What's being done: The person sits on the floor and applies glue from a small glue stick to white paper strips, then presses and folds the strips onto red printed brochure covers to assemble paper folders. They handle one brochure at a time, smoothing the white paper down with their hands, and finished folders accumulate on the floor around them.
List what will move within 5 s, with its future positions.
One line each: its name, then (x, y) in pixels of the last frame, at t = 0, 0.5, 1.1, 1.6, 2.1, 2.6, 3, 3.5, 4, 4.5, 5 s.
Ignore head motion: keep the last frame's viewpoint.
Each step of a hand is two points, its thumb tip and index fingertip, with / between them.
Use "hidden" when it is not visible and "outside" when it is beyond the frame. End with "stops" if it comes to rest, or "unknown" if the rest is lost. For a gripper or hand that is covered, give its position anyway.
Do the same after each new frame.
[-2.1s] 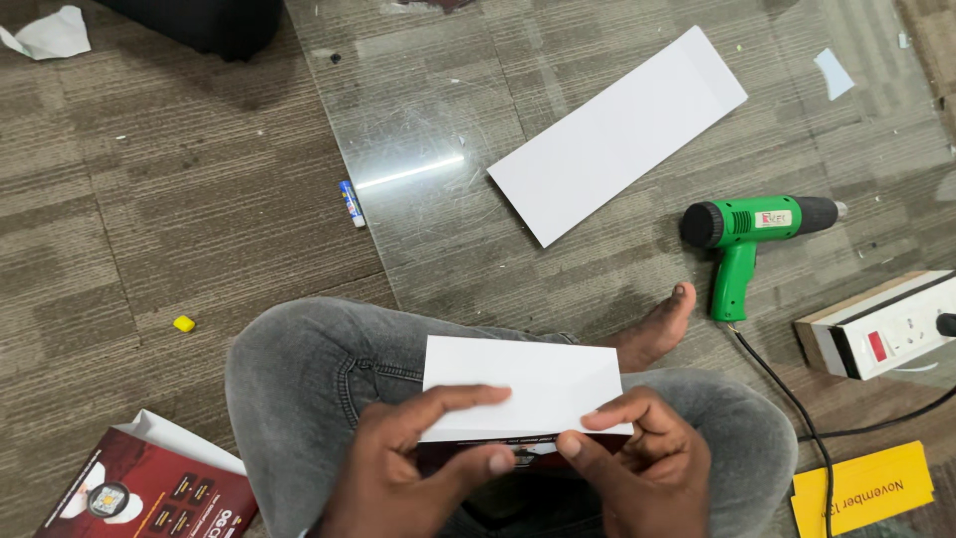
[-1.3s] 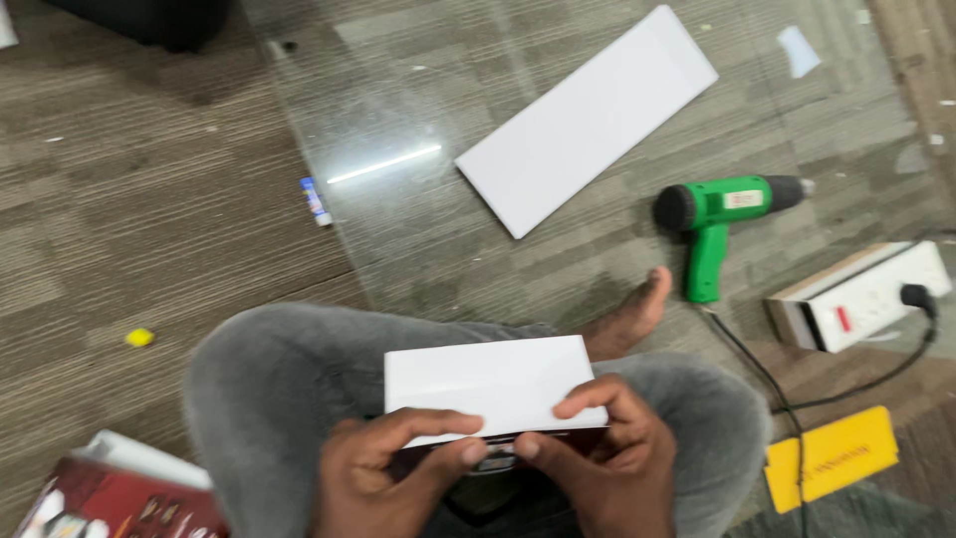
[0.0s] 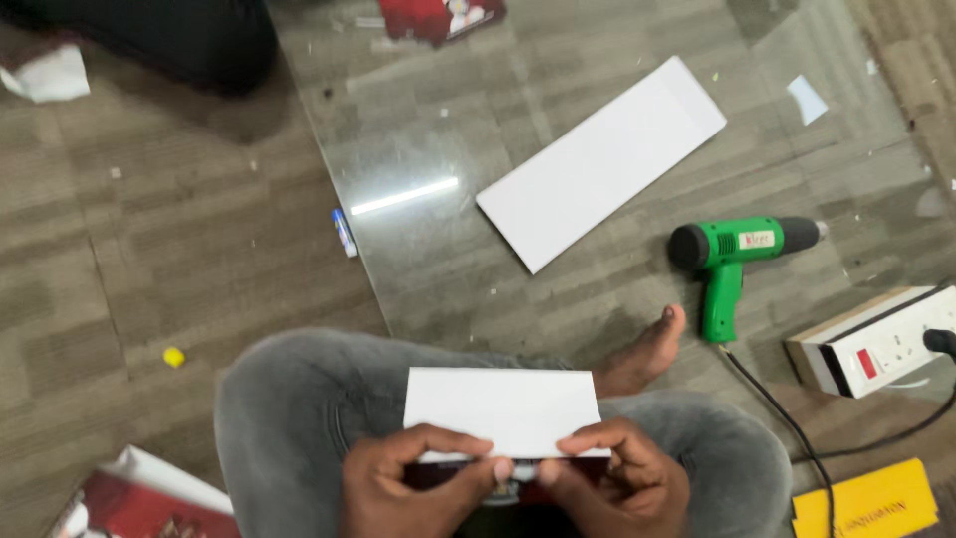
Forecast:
red printed brochure folder with white base: (503, 429) (523, 433) (528, 433) (532, 433) (495, 437) (486, 450) (483, 453) (498, 445) (484, 459) (487, 453) (496, 474)
left hand: (498, 465)/(489, 448) (473, 465)/(488, 426) (445, 470)/(460, 450) (456, 463)/(463, 448) (489, 476)/(451, 496) (478, 499)/(436, 507) (472, 492)/(429, 501) (492, 477)/(453, 489) (475, 497)/(436, 513) (477, 537)/(430, 403) (482, 530)/(484, 420)
right hand: (549, 464)/(563, 448) (560, 454)/(581, 437) (570, 455)/(591, 437) (565, 461)/(591, 445) (535, 493)/(562, 461) (552, 495)/(556, 478) (574, 483)/(550, 471) (526, 495)/(543, 449) (559, 491)/(537, 467) (576, 501)/(584, 474) (558, 494)/(569, 451)

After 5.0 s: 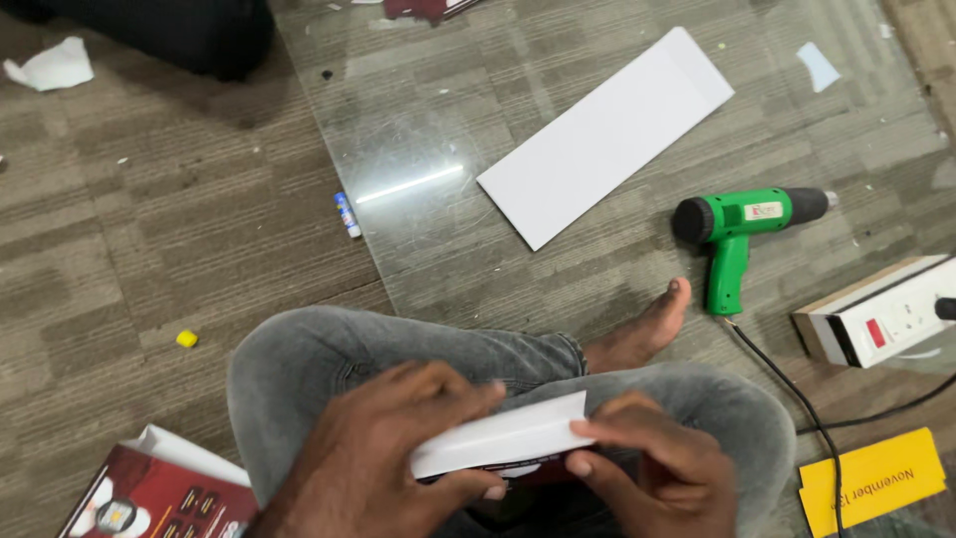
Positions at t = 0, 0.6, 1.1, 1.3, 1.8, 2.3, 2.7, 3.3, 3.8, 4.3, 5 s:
red printed brochure folder with white base: (505, 442) (530, 471) (523, 477) (523, 467) (515, 487) (525, 479) (480, 448) (4, 477) outside stops
blue glue stick: (347, 214) (347, 214) (347, 214) (347, 214) (347, 214) (347, 214) (347, 214) (347, 214) (347, 214) (352, 211) (621, 320)
left hand: (491, 495)/(492, 391) (510, 470)/(518, 451) (496, 465)/(506, 452) (499, 464)/(502, 444) (432, 465)/(442, 423) (450, 473)/(459, 435) (408, 474)/(417, 454) outside (51, 329)/(8, 322) (363, 208)/(340, 201) (615, 328)/(610, 310)
right hand: (566, 462)/(577, 420) (532, 475)/(543, 462) (556, 465)/(541, 443) (560, 452)/(544, 423) (594, 426)/(582, 406) (609, 413)/(605, 393) (506, 358)/(500, 334) (442, 370)/(421, 328) (522, 423)/(508, 353) (598, 456)/(598, 385) (613, 361)/(632, 324)

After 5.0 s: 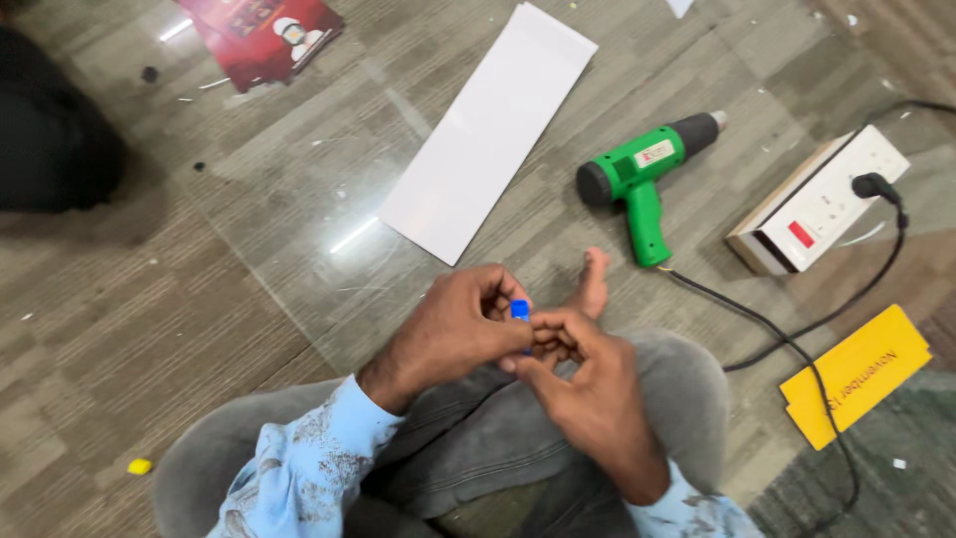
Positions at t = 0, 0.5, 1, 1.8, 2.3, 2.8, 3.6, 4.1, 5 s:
red brochure sheet with white back: (488, 133) (446, 173) (226, 374) (363, 373) (203, 513) (159, 530) outside outside outside
blue glue stick: (520, 318) (583, 307) (584, 309) (539, 335) (398, 442) (353, 511) (457, 435) (442, 461) (315, 527)
left hand: (516, 328)/(513, 310) (406, 283)/(385, 243) (408, 299)/(347, 274) (319, 421)/(259, 273) outside unknown
right hand: (516, 363)/(526, 321) (581, 311)/(576, 289) (584, 310)/(578, 291) (551, 334)/(532, 308) (415, 430)/(377, 435) (410, 446)/(366, 447) (473, 427)/(443, 414) (449, 463)/(428, 448) (303, 531)/(289, 510)

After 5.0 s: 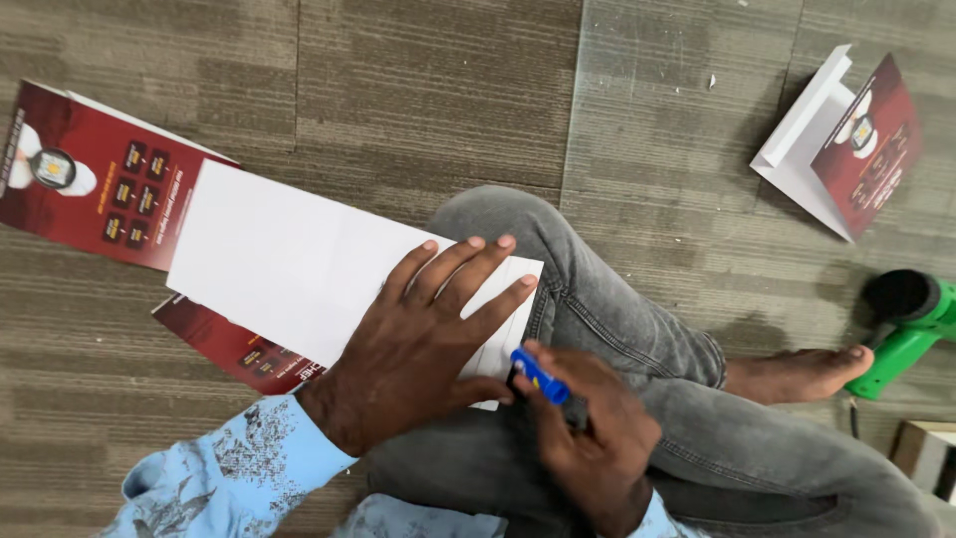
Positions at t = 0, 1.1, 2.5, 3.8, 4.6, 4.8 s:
red brochure sheet with white back: (347, 284) (326, 271) (323, 269) (328, 262) (335, 261) (338, 260)
blue glue stick: (539, 377) (496, 421) (547, 304) (553, 304) (522, 377) (503, 420)
left hand: (512, 399)/(532, 278) (471, 387)/(525, 281) (476, 383)/(508, 256) (477, 381)/(518, 249) stops
right hand: (529, 371)/(553, 353) (536, 427)/(516, 401) (571, 324)/(567, 295) (568, 324)/(575, 299) (523, 376)/(524, 358) (516, 387)/(515, 371)

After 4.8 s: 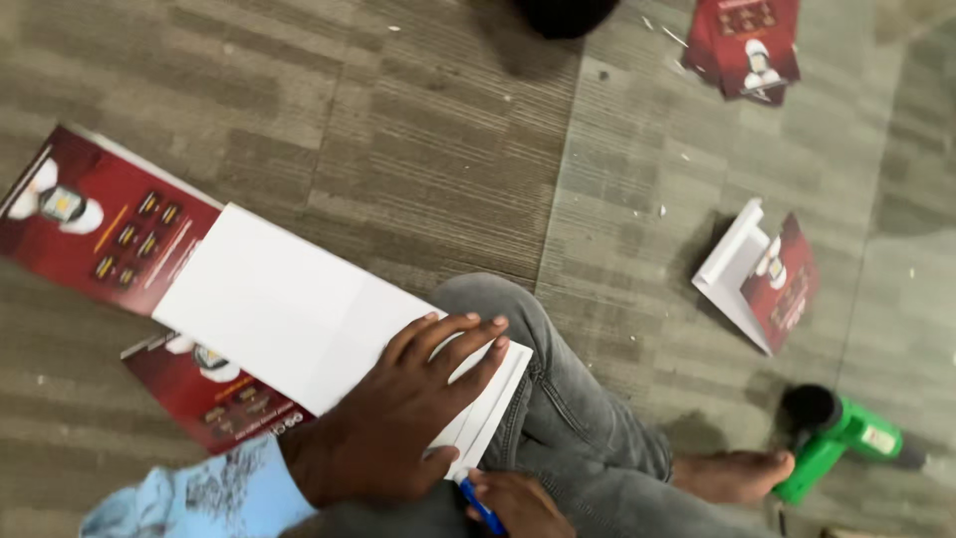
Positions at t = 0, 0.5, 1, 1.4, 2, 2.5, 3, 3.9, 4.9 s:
red brochure sheet with white back: (341, 338) (332, 342) outside (612, 362) (687, 500) (698, 526) (710, 524) (692, 532) (697, 528)
blue glue stick: (481, 507) (653, 428) (634, 324) (677, 417) stops
left hand: (451, 462)/(501, 344) (455, 458)/(517, 331) (427, 518)/(492, 468) (626, 137)/(599, 102) (650, 446)/(672, 396) (679, 511)/(716, 446) (626, 500)/(644, 409) (628, 498)/(647, 482) outside/(702, 518)
right hand: (484, 474)/(485, 458) (643, 435)/(661, 411) (624, 300)/(654, 276) (637, 479)/(659, 424) (712, 526)/(816, 501) (734, 527)/(798, 496) outside/(829, 523) outside outside

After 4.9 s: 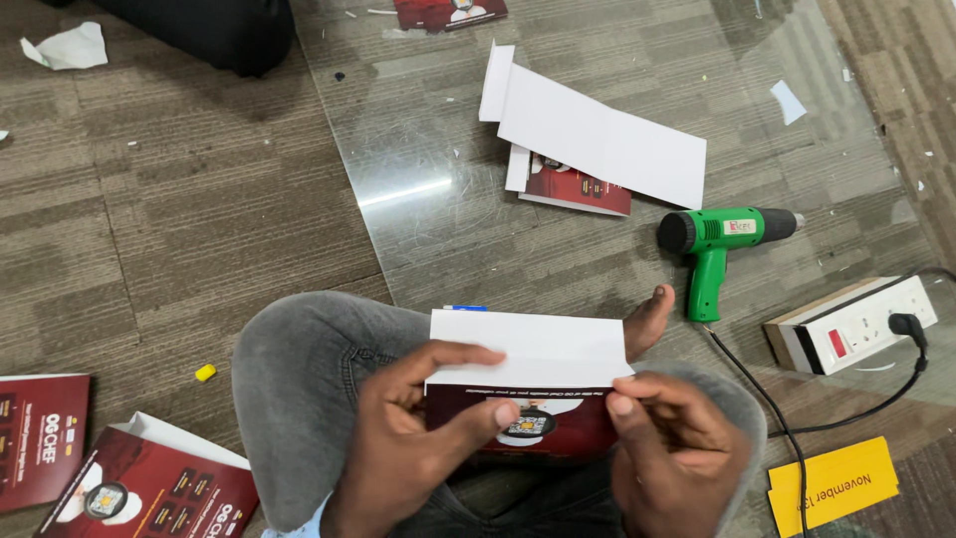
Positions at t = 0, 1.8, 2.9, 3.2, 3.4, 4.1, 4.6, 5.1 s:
red brochure sheet with white back: (526, 386) (521, 312) (499, 376) (527, 385) (522, 387) (520, 395) (515, 393) (509, 395)
left hand: (503, 409)/(499, 374) (461, 339)/(465, 343) (484, 401)/(467, 398) (466, 407)/(480, 352) (463, 406)/(485, 388) (451, 409)/(476, 393) (443, 409)/(462, 397) (438, 410)/(458, 398)
right hand: (620, 402)/(630, 383) (682, 254)/(685, 248) (572, 413)/(574, 375) (600, 395)/(597, 362) (599, 393)/(596, 359) (593, 404)/(595, 386) (597, 406)/(590, 389) (589, 410)/(587, 394)

